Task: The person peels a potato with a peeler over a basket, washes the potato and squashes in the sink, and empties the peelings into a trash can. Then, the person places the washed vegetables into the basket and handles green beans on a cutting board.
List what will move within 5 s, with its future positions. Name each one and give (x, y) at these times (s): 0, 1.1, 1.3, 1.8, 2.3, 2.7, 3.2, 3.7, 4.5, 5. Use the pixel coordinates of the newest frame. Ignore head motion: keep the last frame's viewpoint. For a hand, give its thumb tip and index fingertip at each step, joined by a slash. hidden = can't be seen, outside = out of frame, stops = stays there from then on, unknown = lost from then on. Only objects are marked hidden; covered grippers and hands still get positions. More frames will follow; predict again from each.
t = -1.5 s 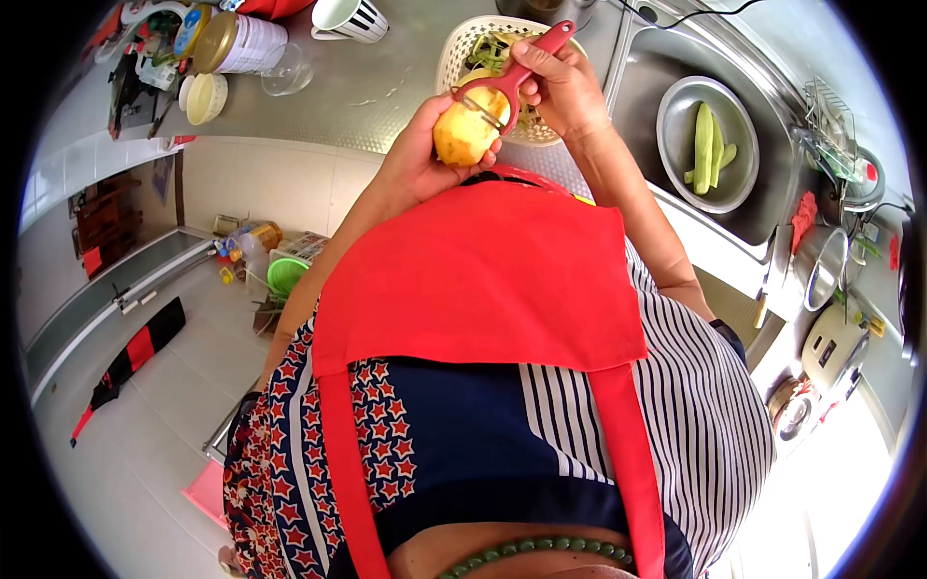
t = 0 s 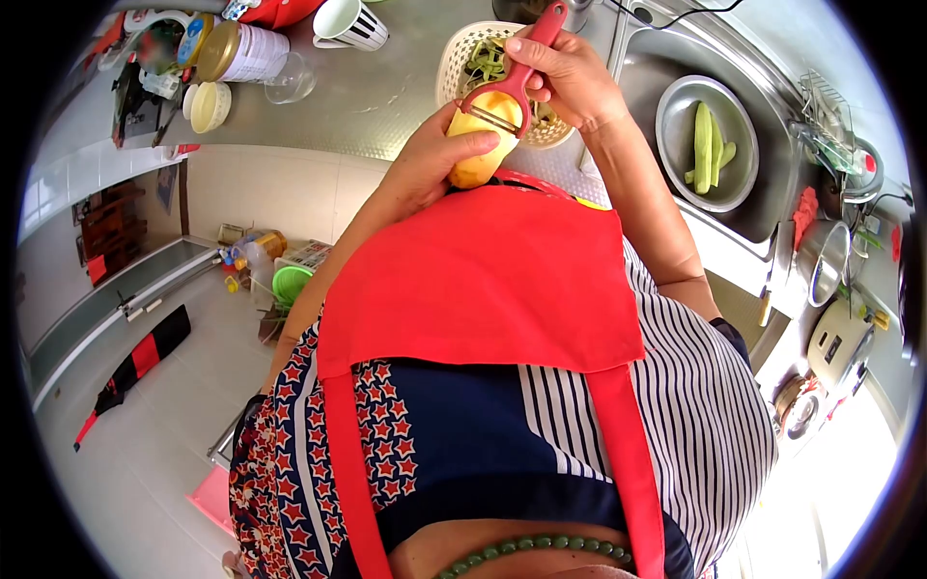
peeled yellow potato: (481, 139) (488, 138) (495, 149) (492, 117) (487, 112) (494, 123) (494, 126) (493, 127) (494, 133) (497, 135)
red vegetable peeler: (520, 69) (536, 76) (546, 60) (528, 47) (522, 48) (530, 80) (589, 61) (543, 84) (548, 83) (543, 91)
left hand: (499, 137)/(495, 105) (495, 140)/(505, 108) (496, 160)/(510, 119) (466, 92)/(493, 91) (515, 129)/(490, 91) (508, 149)/(487, 97) (508, 162)/(491, 100) stops
right hand: (510, 41)/(513, 53) (532, 40)/(529, 57) (548, 30)/(541, 38) (526, 41)/(514, 36) (506, 42)/(503, 39) (525, 59)/(526, 57) (589, 44)/(587, 45) (541, 64)/(536, 60) (545, 60)/(542, 57) (537, 71)/(532, 70)

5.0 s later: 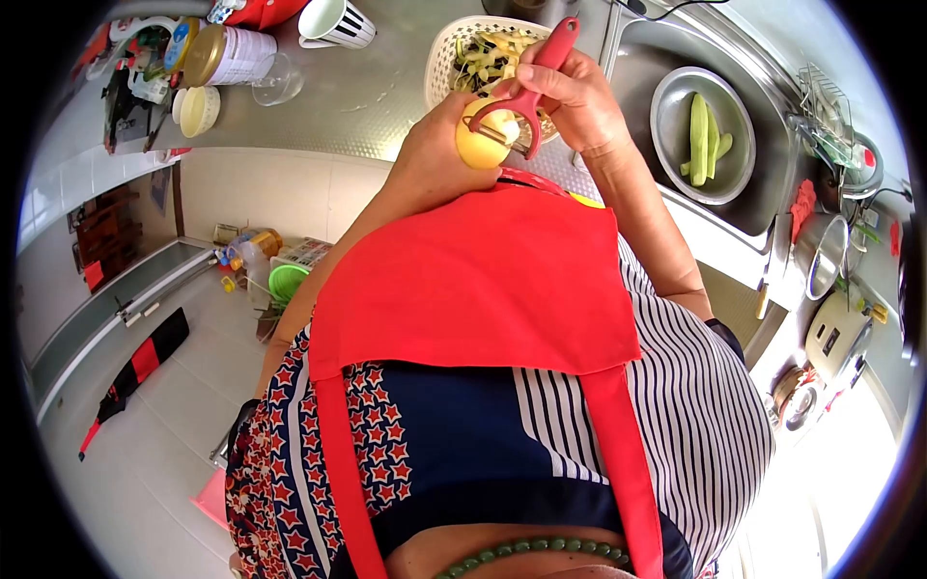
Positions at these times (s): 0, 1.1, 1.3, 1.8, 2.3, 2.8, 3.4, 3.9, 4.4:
peeled yellow potato: (485, 135) (472, 131) (470, 123) (471, 124) (466, 123) (468, 125) (440, 110) (439, 124) (415, 52)
red vegetable peeler: (532, 90) (571, 60) (559, 66) (560, 55) (568, 56) (523, 68) (551, 46) (532, 43) (504, 83)
left hand: (498, 167)/(478, 104) (494, 166)/(471, 102) (496, 163)/(478, 100) (491, 167)/(479, 96) (475, 143)/(472, 84) (478, 128)/(477, 86) (405, 81)/(467, 79) (413, 88)/(477, 99) (393, 47)/(405, 28)
right hand: (524, 69)/(519, 68) (575, 37)/(571, 35) (564, 41)/(558, 39) (570, 32)/(565, 32) (580, 33)/(574, 33) (529, 42)/(522, 40) (562, 26)/(553, 24) (535, 25)/(530, 26) (487, 68)/(468, 57)

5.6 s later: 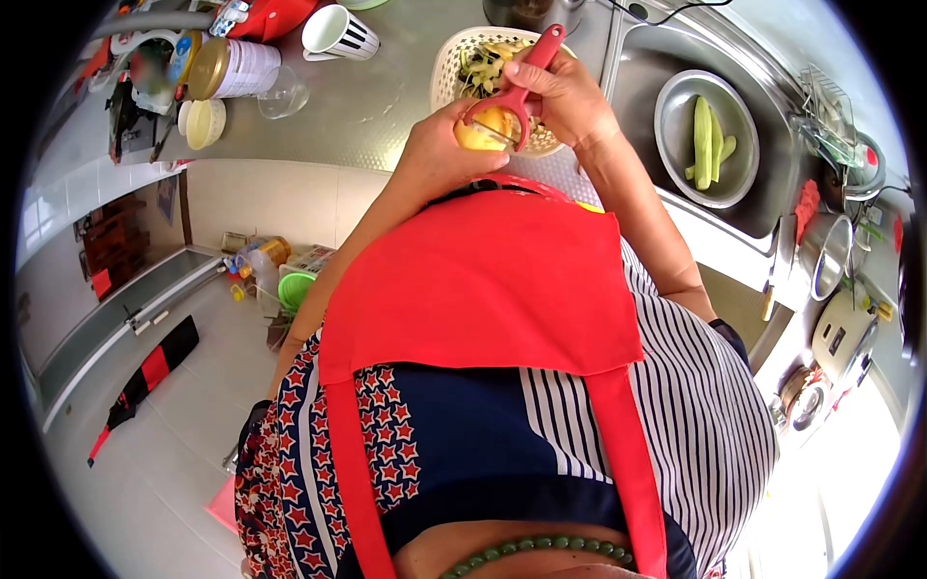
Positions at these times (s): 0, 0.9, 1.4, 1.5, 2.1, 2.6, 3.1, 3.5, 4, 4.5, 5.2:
peeled yellow potato: (484, 130) (480, 141) (473, 144) (474, 147) (480, 149) (474, 145) (466, 142) (466, 142) (458, 146) (464, 143) (466, 145)
red vegetable peeler: (520, 88) (516, 91) (553, 74) (538, 83) (555, 79) (524, 94) (553, 71) (507, 95) (551, 62) (533, 75) (562, 60)
left hand: (502, 157)/(486, 112) (503, 162)/(492, 117) (493, 153)/(487, 111) (495, 154)/(488, 111) (492, 174)/(490, 117) (489, 153)/(487, 111) (469, 152)/(472, 110) (480, 146)/(473, 105) (470, 158)/(466, 106) (463, 140)/(466, 110) (448, 129)/(472, 112)
right hand: (508, 63)/(507, 70) (508, 62)/(506, 67) (555, 44)/(549, 48) (537, 52)/(533, 56) (549, 50)/(551, 59) (518, 67)/(518, 71) (555, 45)/(553, 50) (502, 70)/(503, 76) (549, 44)/(549, 48) (534, 48)/(534, 51) (546, 57)/(555, 59)

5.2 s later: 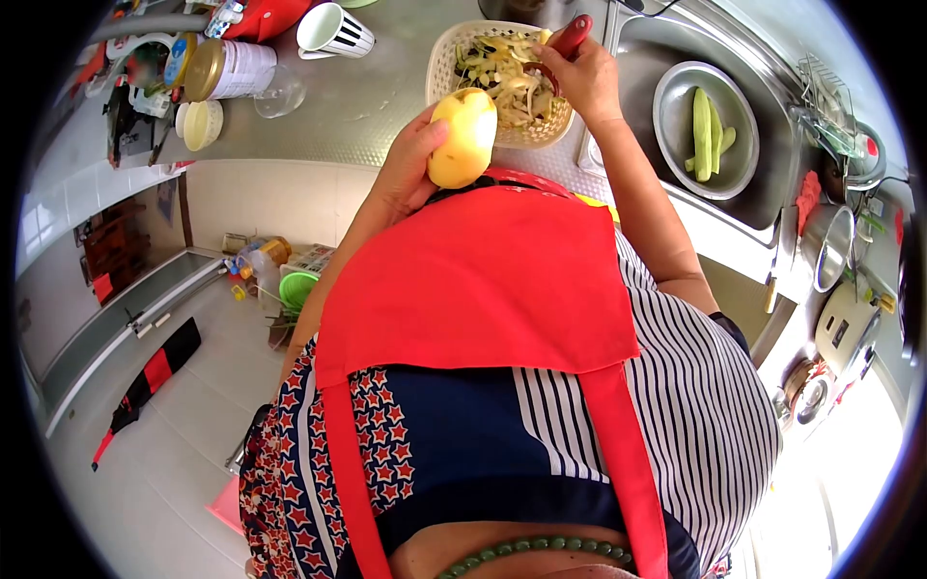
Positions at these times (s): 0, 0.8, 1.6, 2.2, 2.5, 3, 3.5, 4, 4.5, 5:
peeled yellow potato: (462, 138) (459, 143) (464, 142) (451, 138) stops
red vegetable peeler: (558, 51) (508, 81) (518, 85) (556, 56) (509, 74) (541, 65) (494, 74) (531, 58) (499, 72) (539, 56)
left hand: (443, 121)/(467, 104) (462, 144)/(469, 102) (469, 148)/(472, 104) (441, 136)/(461, 105) (449, 132)/(461, 104) (436, 131)/(463, 107) (429, 123)/(457, 113) (419, 118)/(462, 106) (425, 110)/(466, 108) (422, 110)/(468, 105)
right hand: (541, 48)/(551, 50) (507, 51)/(502, 60) (521, 51)/(517, 62) (539, 46)/(547, 52) (517, 45)/(510, 53) (544, 39)/(542, 45) (499, 44)/(497, 53) (538, 31)/(536, 35) (500, 43)/(498, 50) (544, 30)/(540, 35)

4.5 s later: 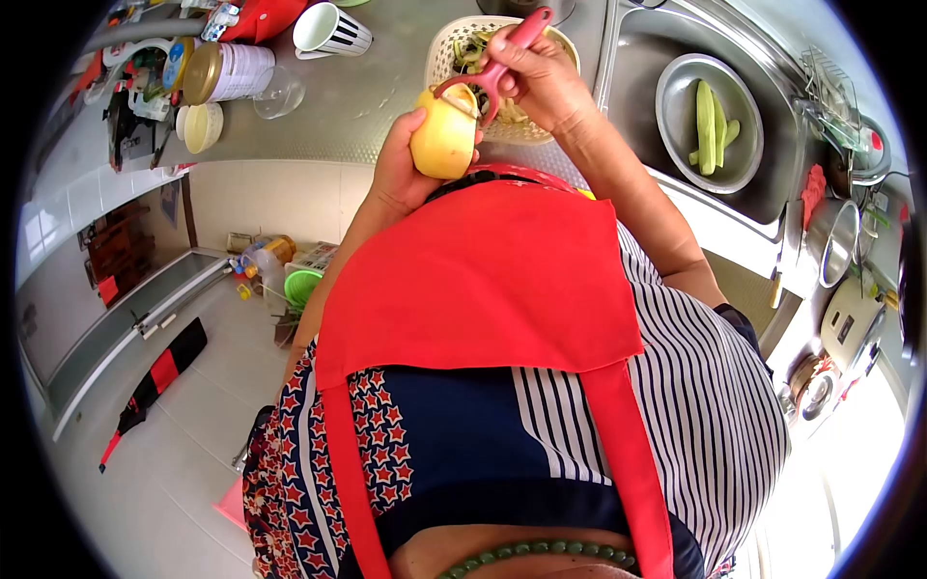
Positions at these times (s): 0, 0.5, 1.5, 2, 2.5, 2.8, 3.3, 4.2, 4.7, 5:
peeled yellow potato: (443, 132) (443, 132) (445, 131) (460, 122) (469, 130) (478, 133) (475, 131) (476, 136) (472, 128) (463, 132)
red vegetable peeler: (495, 68) (537, 52) (531, 48) (542, 58) (559, 52) (525, 81) (518, 74) (524, 81) (540, 72) (567, 60)
left hand: (422, 108)/(464, 105) (418, 109)/(466, 102) (436, 124)/(461, 106) (482, 148)/(453, 94) (485, 159)/(458, 98) (488, 157)/(464, 101) (480, 150)/(457, 98) stops
right hand: (495, 39)/(494, 46) (541, 25)/(537, 29) (536, 21)/(531, 27) (545, 24)/(537, 37) (560, 24)/(557, 30) (513, 48)/(513, 58) (506, 43)/(510, 51) (512, 48)/(511, 56) (535, 40)/(534, 48) (563, 31)/(562, 40)

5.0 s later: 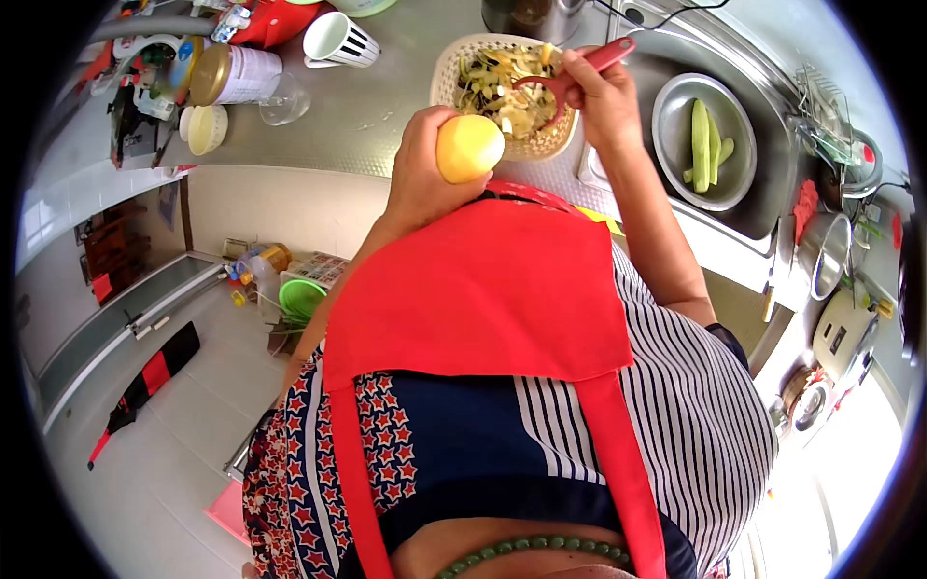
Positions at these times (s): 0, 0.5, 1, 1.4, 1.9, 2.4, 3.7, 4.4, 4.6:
peeled yellow potato: (469, 148) (422, 140) (415, 163) (411, 186) (543, 194) (729, 218) (796, 185) (798, 190) (802, 176)
red vegetable peeler: (569, 80) (542, 86) (524, 110) (504, 118) (502, 128) (501, 138) stops
steel bowl of peeled squashes: (704, 142) (704, 142) (704, 142) (704, 142) (704, 142) (714, 148) (748, 164) stops
left hand: (483, 170)/(457, 114) (384, 133)/(435, 105) (388, 136)/(428, 132) (394, 159)/(422, 162) (521, 143)/(567, 165) (736, 181)/(742, 204) (794, 153)/(807, 179) (809, 156)/(810, 171) (805, 149)/(808, 167)
right hand: (568, 53)/(567, 61) (535, 71)/(538, 67) (530, 109)/(529, 109) (486, 178)/(485, 147) (606, 207)/(606, 189) (718, 194)/(718, 191) (791, 126)/(792, 127) (810, 167)/(804, 155) (808, 169)/(807, 158)

